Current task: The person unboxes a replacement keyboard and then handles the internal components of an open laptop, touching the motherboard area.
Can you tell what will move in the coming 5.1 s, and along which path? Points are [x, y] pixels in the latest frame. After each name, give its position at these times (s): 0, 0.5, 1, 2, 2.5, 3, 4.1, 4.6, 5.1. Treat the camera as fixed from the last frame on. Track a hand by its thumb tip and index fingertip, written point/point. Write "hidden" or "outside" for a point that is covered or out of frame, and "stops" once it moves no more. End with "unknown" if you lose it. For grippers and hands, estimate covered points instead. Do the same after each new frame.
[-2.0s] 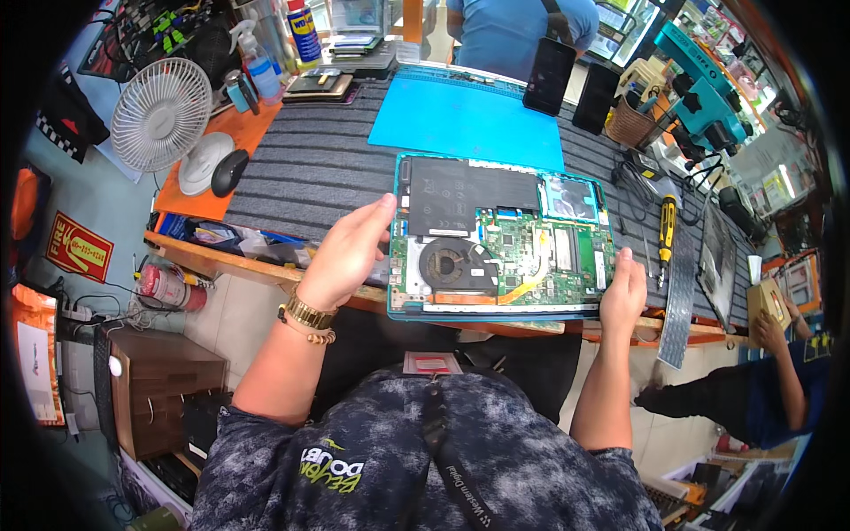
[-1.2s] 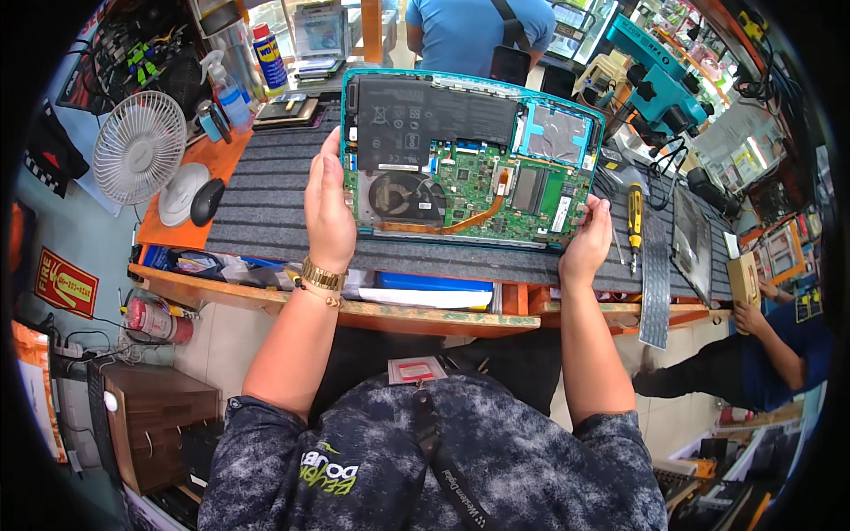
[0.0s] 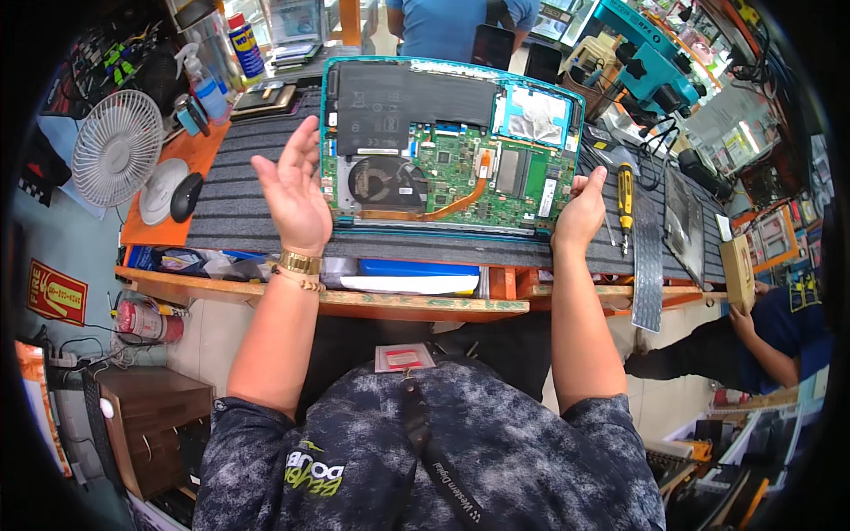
left hand: [249, 160]/[316, 121] [259, 152]/[323, 124] [266, 151]/[328, 135] [244, 162]/[314, 135] [340, 241]/[334, 196] [333, 238]/[322, 221] stops
right hand: [604, 171]/[569, 190] [606, 175]/[562, 177] [605, 175]/[561, 181] [628, 192]/[584, 185] [612, 188]/[584, 188] [560, 243]/[558, 224] [558, 242]/[555, 224] [557, 231]/[559, 213] [582, 111]/[583, 75]

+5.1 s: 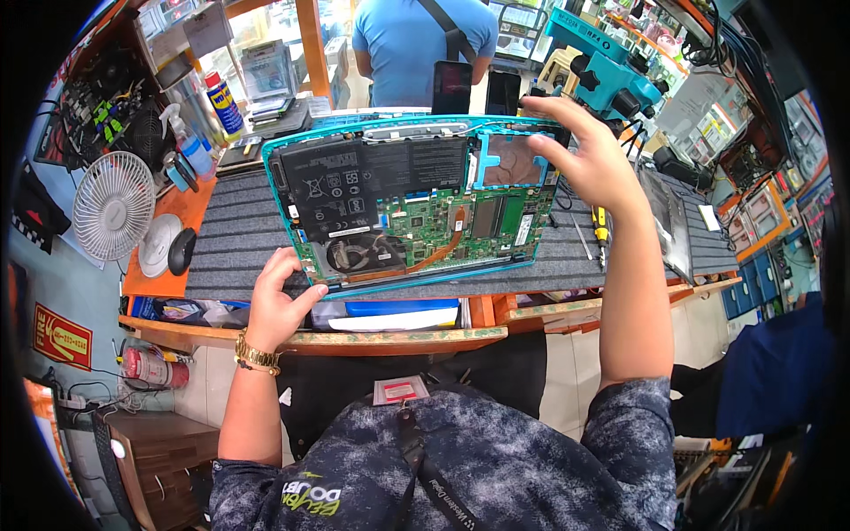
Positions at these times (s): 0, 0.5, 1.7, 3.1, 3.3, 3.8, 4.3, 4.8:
teal laptop with exposed motherboard: [418, 198] [414, 199] [411, 189] hidden [405, 190] stops
right hand: [536, 141]/[534, 104] [503, 134]/[502, 123] [420, 224]/[414, 221] [418, 216]/[412, 217] stops

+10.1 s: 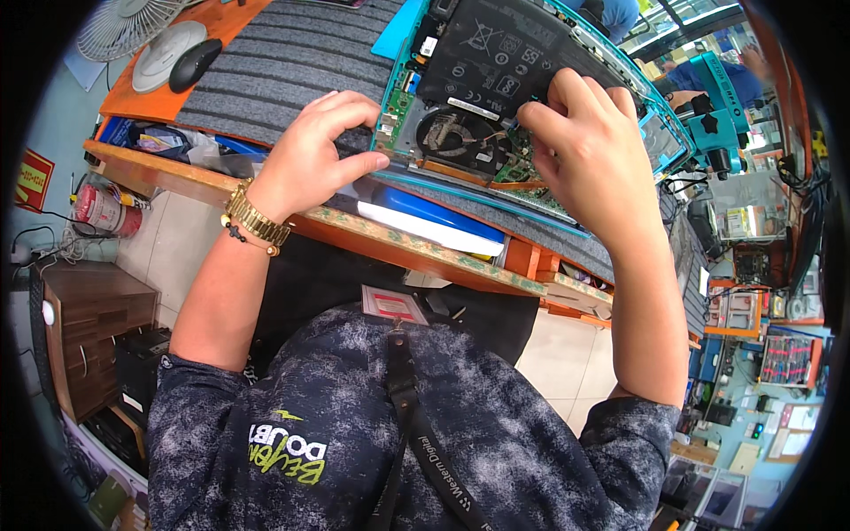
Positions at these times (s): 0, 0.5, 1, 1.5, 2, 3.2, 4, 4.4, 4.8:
teal laptop with exposed motherboard: [531, 98] [531, 97] [531, 100] [533, 108] [531, 120] [535, 113] stops
replacement keyboard in clear plastic sleeve: hidden hidden hidden hidden hidden [676, 312] [544, 250] [441, 245] [410, 202]
left hand: [380, 160]/[377, 129] [382, 161]/[376, 127] [380, 161]/[375, 129] [376, 162]/[371, 135] [375, 165]/[368, 138] [331, 137]/[332, 118] [439, 315]/[459, 251] [434, 291]/[445, 246] [414, 248]/[427, 197]
right hand: [547, 147]/[535, 127] [545, 144]/[537, 123] [570, 129]/[569, 115] [563, 131]/[571, 111] [633, 245]/[643, 237] [675, 388]/[669, 341] [631, 359]/[577, 308] [581, 304]/[512, 282] [521, 287]/[535, 246]

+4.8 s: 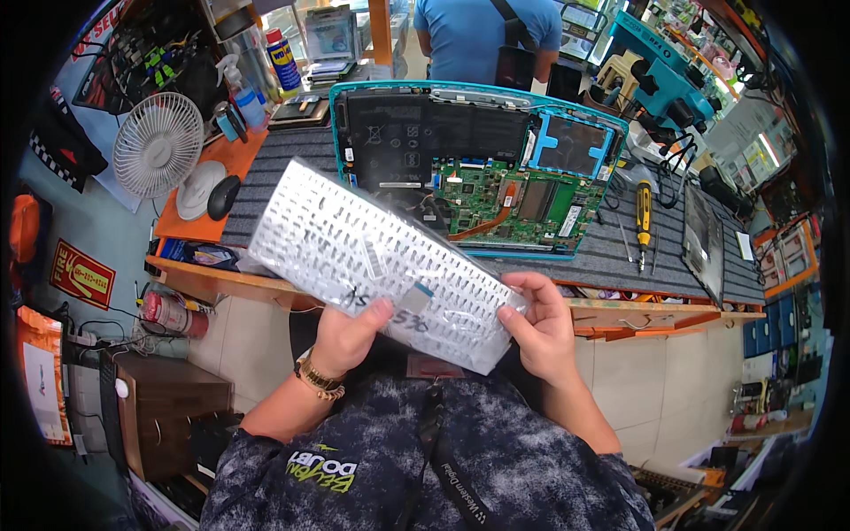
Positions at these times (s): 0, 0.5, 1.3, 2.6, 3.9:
replacement keyboard in clear plastic sleeve: [382, 269] [362, 241] [357, 201] [336, 190] [348, 182]
left hand: [389, 301]/[395, 263] [392, 292]/[395, 254] [425, 296]/[424, 258] [451, 287]/[461, 267] [441, 279]/[452, 257]
right hand: [499, 314]/[504, 276] [509, 293]/[512, 290] [482, 304]/[487, 298] [479, 297]/[483, 262] [463, 297]/[477, 285]

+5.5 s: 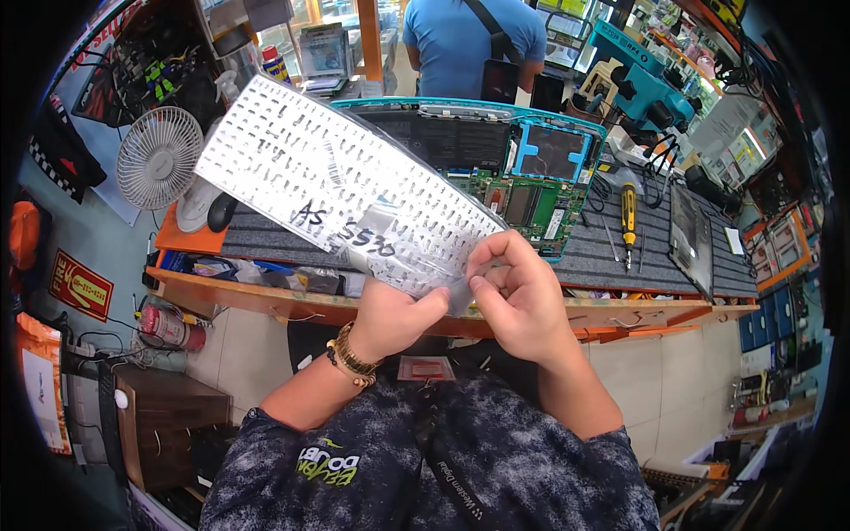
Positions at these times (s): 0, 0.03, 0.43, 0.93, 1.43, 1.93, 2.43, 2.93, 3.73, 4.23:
replacement keyboard in clear plastic sleeve: [349, 191] [348, 190] [347, 188] [350, 187] [354, 198] [325, 214] [322, 227] [319, 268] [432, 245] [383, 286]
left hand: [442, 293]/[453, 249] [444, 293]/[454, 251] [441, 294]/[458, 257] [430, 293]/[456, 257] [433, 278]/[447, 239] [433, 278]/[449, 255] [435, 284]/[445, 263] [436, 291]/[445, 271] [377, 284]/[409, 257] [366, 295]/[379, 252]
right hand: [479, 283]/[480, 261] [478, 283]/[480, 261] [478, 286]/[481, 272] [486, 280]/[481, 268] [494, 270]/[486, 251] [455, 291]/[487, 246] [471, 276]/[482, 275] [471, 272]/[468, 275] [560, 233]/[555, 242] [429, 278]/[436, 274]

